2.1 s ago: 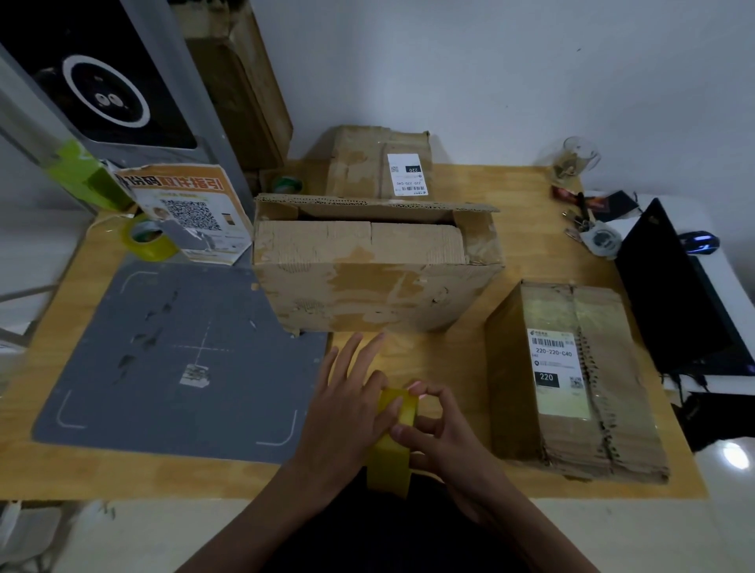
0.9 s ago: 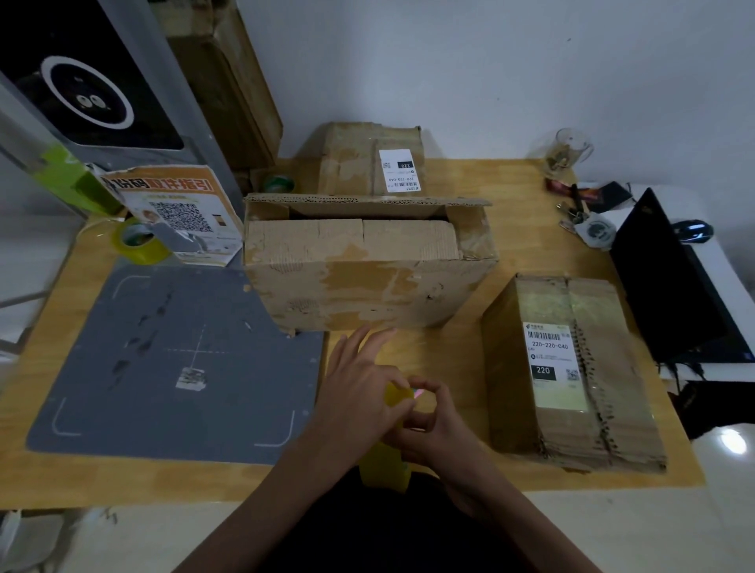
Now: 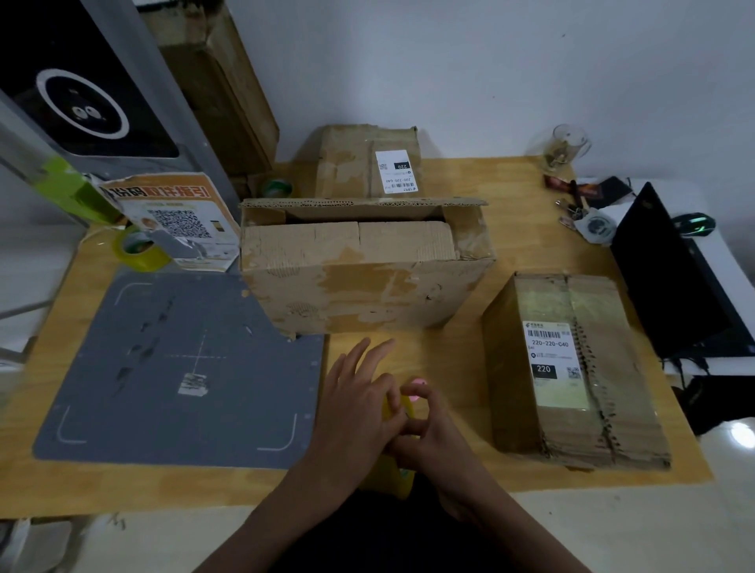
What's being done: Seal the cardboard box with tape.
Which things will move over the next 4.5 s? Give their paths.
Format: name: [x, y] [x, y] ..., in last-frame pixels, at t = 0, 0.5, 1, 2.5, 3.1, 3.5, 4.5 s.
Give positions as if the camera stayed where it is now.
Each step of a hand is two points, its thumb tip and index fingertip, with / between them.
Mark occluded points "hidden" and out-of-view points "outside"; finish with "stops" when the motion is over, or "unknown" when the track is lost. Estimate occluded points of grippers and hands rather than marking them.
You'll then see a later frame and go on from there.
yellow packing tape roll: [390, 447] [390, 445] [395, 446] [393, 417] [392, 359] [387, 351] [387, 353]
left hand: [407, 405]/[392, 414] [408, 409]/[396, 406] [408, 394]/[400, 391] [406, 359]/[393, 346] [387, 313]/[386, 270] [382, 338]/[380, 269] [382, 342]/[382, 273]
right hand: [377, 441]/[398, 393] [375, 441]/[398, 391] [381, 435]/[402, 388] [391, 404]/[412, 369] [407, 314]/[379, 318] [401, 351]/[364, 323] [394, 356]/[355, 333]

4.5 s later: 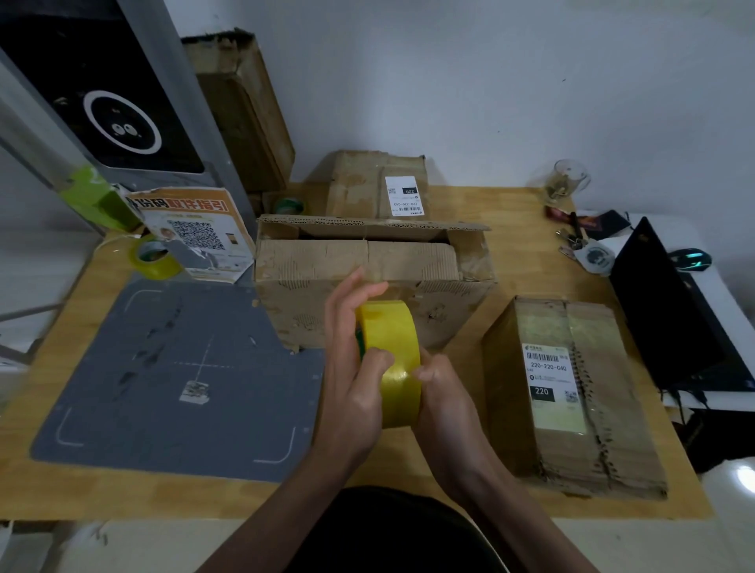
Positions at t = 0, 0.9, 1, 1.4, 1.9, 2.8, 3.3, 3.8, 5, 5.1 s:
yellow packing tape roll: [392, 363] [389, 361] [390, 360] [403, 354] [406, 374] [416, 359] [414, 362] [430, 351] [376, 425] [375, 429]
strip of clear tape: [365, 248] [361, 245] [353, 242] [416, 262] [426, 266] [390, 231] [392, 284] hidden [344, 329] [336, 328]
left hand: [388, 351]/[390, 287] [384, 347]/[385, 289] [379, 340]/[382, 288] [411, 336]/[418, 323] [404, 319]/[398, 323] [398, 331]/[390, 287] [380, 322]/[380, 325] [404, 326]/[396, 336] [352, 373]/[336, 347] [344, 362]/[329, 339]
right hand: [398, 366]/[362, 343] [397, 373]/[362, 341] [387, 378]/[358, 338] [391, 376]/[381, 330] [395, 365]/[383, 346] [402, 359]/[403, 324] [398, 361]/[404, 315] [411, 353]/[427, 342] [355, 455]/[352, 402] [356, 468]/[344, 417]

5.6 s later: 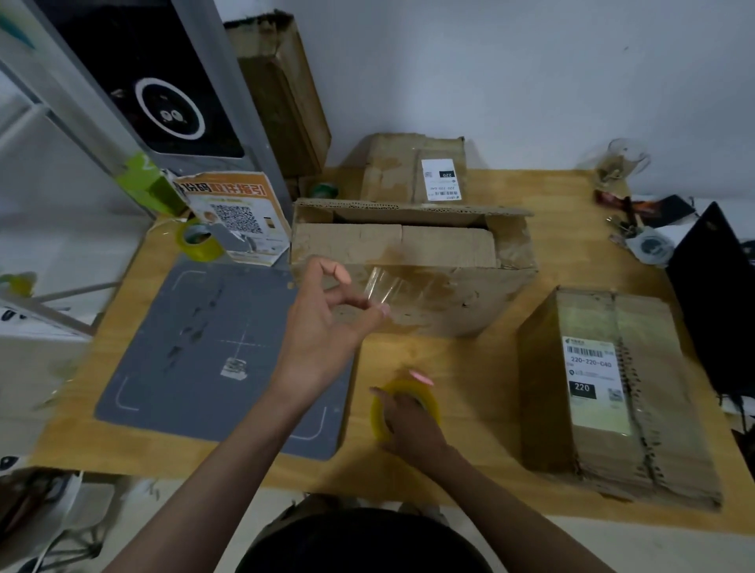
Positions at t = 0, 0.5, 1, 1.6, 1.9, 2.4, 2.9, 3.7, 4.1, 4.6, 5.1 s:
strip of clear tape: [379, 286] [422, 245] [425, 210] [410, 235] [408, 244] [403, 249] [400, 242] [411, 255] stops
left hand: [388, 308]/[349, 285] [403, 250]/[401, 247] [389, 215]/[394, 202] [393, 234]/[398, 221] [402, 231]/[405, 235] [402, 223]/[408, 227] [400, 249]/[413, 235] [410, 273]/[418, 230] [414, 273]/[418, 229] [411, 269]/[410, 231] [422, 252]/[419, 237]
right hand: [380, 436]/[376, 385] [436, 248]/[428, 246] [447, 210]/[456, 201] [421, 236]/[424, 228] [412, 245]/[415, 242] [403, 246]/[406, 241] [403, 244]/[404, 233] [406, 251]/[406, 247] [406, 248]/[407, 244] [404, 249]/[406, 224] [407, 241]/[413, 219]

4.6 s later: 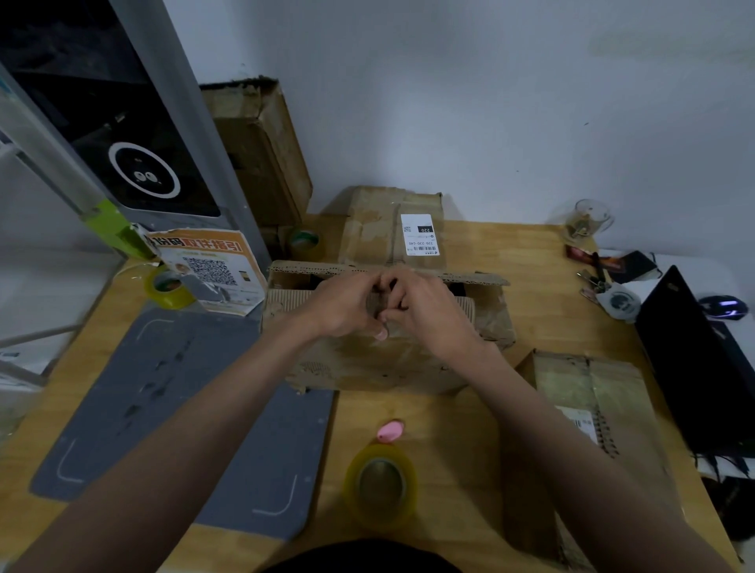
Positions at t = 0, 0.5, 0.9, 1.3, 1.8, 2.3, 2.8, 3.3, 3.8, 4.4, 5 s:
yellow packing tape roll: [381, 487] [381, 487] [381, 487] [381, 487] [381, 487] [381, 487] [381, 487] [381, 487] [379, 484] [390, 462] [450, 402]
strip of clear tape: [387, 323] [386, 322] hidden hidden hidden hidden [402, 319] hidden hidden hidden hidden
left hand: [389, 337]/[388, 297] [399, 323]/[397, 304] [383, 313]/[385, 305] [383, 307]/[385, 298] [394, 305]/[385, 309] [396, 336]/[387, 290] [393, 303]/[391, 301] [393, 306]/[390, 288] [380, 328]/[385, 308] [346, 394]/[363, 394] [443, 367]/[444, 356]
right hand: [381, 317]/[383, 293] [385, 308]/[391, 288] [385, 303]/[391, 284] [389, 305]/[395, 286] [392, 301]/[394, 306] [384, 303]/[398, 308] [393, 297]/[394, 303] [437, 313]/[437, 300] [377, 537]/[386, 503] [391, 491]/[394, 468] [449, 426]/[449, 410]

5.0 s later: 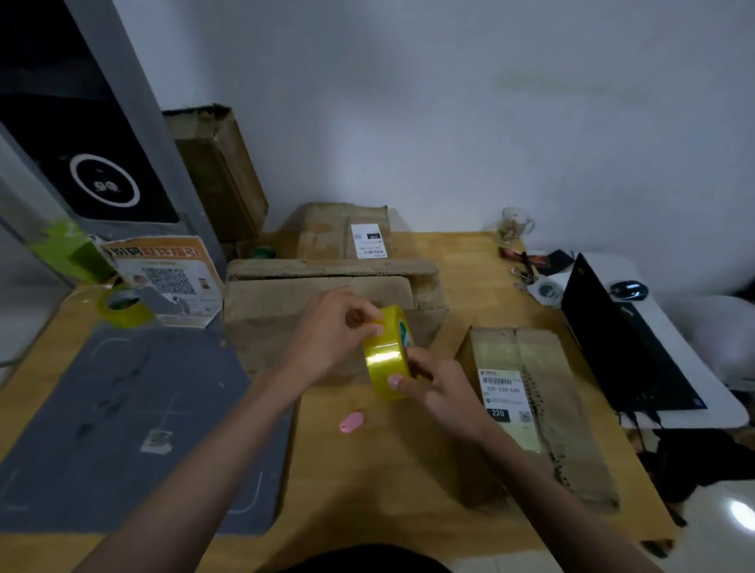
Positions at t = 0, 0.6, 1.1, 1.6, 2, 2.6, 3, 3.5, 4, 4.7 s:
yellow packing tape roll: [388, 351] [403, 368] [392, 421] [360, 448] [342, 478] [296, 466] [321, 470] [345, 487] stops
small pink cutter: [352, 422] [352, 422] [352, 422] [352, 422] [352, 422] [365, 399] [377, 378] [356, 433] [353, 432] [361, 432]
left hand: [382, 327]/[383, 318] [380, 310]/[380, 316] [372, 367]/[375, 332] [353, 392]/[346, 392] [336, 412]/[326, 419] [311, 409]/[299, 410] [332, 403]/[321, 408] [344, 403]/[344, 411] [349, 402]/[349, 411] [352, 403]/[351, 413]
right hand: [389, 371]/[391, 365] [390, 365]/[405, 372] [381, 400]/[373, 406] [355, 430]/[350, 434] [340, 454]/[332, 481] [352, 427]/[350, 417] [373, 384]/[368, 369] [348, 432]/[346, 429] [350, 438]/[345, 431] [360, 436]/[353, 429]

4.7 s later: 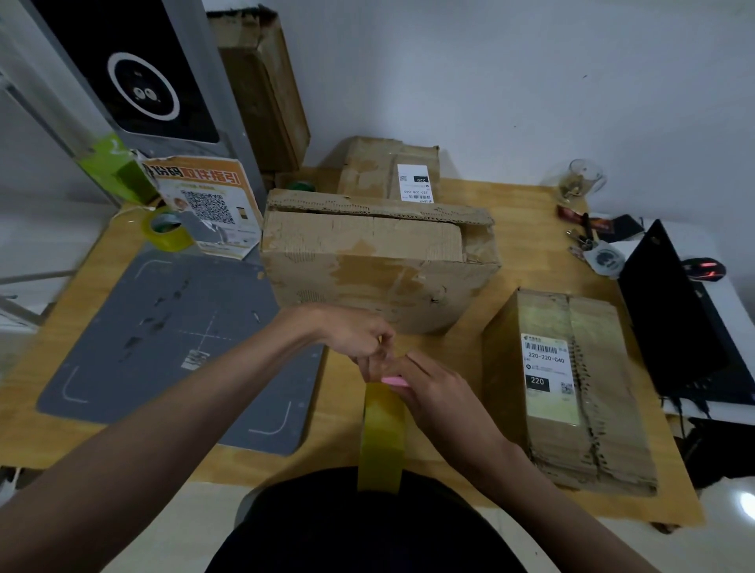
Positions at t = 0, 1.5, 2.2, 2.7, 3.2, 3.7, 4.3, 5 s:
yellow packing tape roll: [382, 437] [381, 430] [381, 431] [383, 433] [383, 431] [387, 432] [391, 418] [398, 382]
small pink cutter: [395, 382] hidden hidden [421, 396] [421, 396] [421, 396] hidden hidden
strip of clear tape: hidden [376, 360] [384, 350] [394, 357] [436, 320] [425, 348] [431, 336] [434, 323]
left hand: [386, 352]/[385, 361] [390, 361]/[381, 353] [388, 388]/[392, 358] [382, 400]/[403, 345] [383, 397]/[392, 377] [388, 384]/[392, 375] [383, 365]/[395, 361] [390, 338]/[385, 340]
right hand: [393, 385]/[388, 378] [384, 375]/[373, 368] [373, 368]/[368, 374] [380, 367]/[372, 369] [406, 369]/[424, 326] [376, 420]/[419, 354] [375, 398]/[406, 341] [393, 370]/[430, 323]

